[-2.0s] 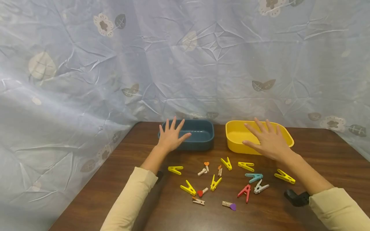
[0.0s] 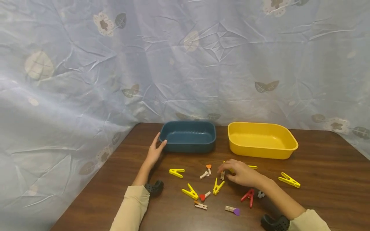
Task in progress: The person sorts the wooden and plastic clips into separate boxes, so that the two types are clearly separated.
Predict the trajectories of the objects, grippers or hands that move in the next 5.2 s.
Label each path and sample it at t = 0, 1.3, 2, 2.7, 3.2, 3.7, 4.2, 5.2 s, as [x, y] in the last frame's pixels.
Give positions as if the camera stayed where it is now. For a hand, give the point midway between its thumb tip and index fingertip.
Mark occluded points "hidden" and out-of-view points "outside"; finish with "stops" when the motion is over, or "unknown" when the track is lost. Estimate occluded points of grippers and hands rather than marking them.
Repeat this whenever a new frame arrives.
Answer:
wooden clip with orange decoration: [223, 175] [222, 176] [222, 171] [216, 153] [211, 145] [205, 136] stops
right hand: [221, 173] [222, 176] [223, 171] [216, 154] [211, 145] [206, 137] stops

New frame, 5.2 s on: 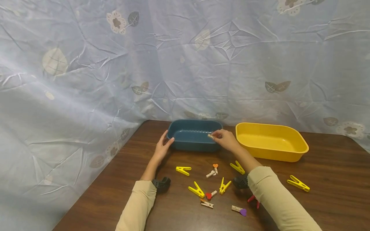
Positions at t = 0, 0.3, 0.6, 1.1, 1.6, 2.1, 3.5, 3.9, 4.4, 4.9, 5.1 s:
wooden clip with orange heart: [216, 168] [216, 168] [216, 168] [216, 168] [216, 168] [217, 170] [216, 164] [214, 160] [212, 154] [210, 144] [210, 140]
right hand: [211, 137] [211, 137] [211, 138] [213, 139] [213, 159] [216, 169] [216, 165] [214, 161] [212, 155] [210, 146] [209, 141]

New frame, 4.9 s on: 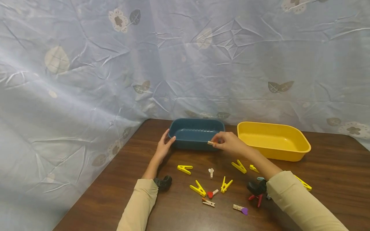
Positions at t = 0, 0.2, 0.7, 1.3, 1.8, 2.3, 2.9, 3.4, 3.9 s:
wooden clip with orange heart: [212, 143] [212, 139] [211, 136] [211, 137] [211, 137] [211, 136] [211, 136] hidden hidden
right hand: [211, 144] [211, 140] [211, 137] stops

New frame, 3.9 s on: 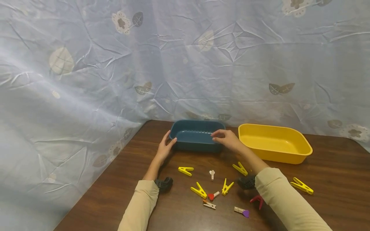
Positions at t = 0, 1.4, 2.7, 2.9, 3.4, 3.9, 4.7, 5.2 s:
wooden clip with white heart: [212, 175] [212, 176] [210, 175] [210, 172] [210, 165] [212, 154] [215, 137] [213, 137]
right hand: [211, 138] [212, 175] [211, 174] [210, 172] [211, 165] [213, 154] [214, 138] [213, 137]

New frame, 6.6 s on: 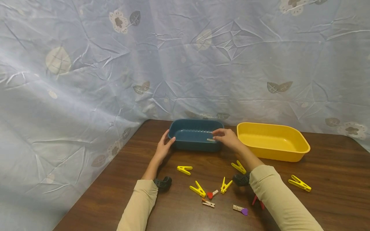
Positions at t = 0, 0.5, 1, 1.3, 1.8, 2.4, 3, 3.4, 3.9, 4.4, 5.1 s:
wooden clip with red heart: [212, 194] [212, 194] [212, 194] [212, 194] [212, 194] [212, 194] [211, 194] [211, 193] [210, 190] [210, 189] [210, 174]
right hand: [212, 136] [212, 136] [211, 141] [210, 158] [208, 182] [210, 189] [212, 193] [212, 192] [211, 190] [211, 188] [210, 175]

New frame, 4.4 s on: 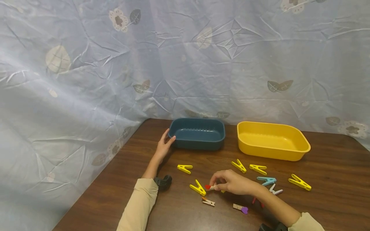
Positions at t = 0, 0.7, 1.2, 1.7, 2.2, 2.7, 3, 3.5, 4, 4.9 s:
wooden clip with red heart: [210, 187] [210, 173] [210, 160] [211, 150] [211, 140] [211, 133] [211, 133] [210, 134] [210, 135] hidden
right hand: [211, 187] [211, 173] [211, 160] [212, 150] [211, 140] [211, 135] stops

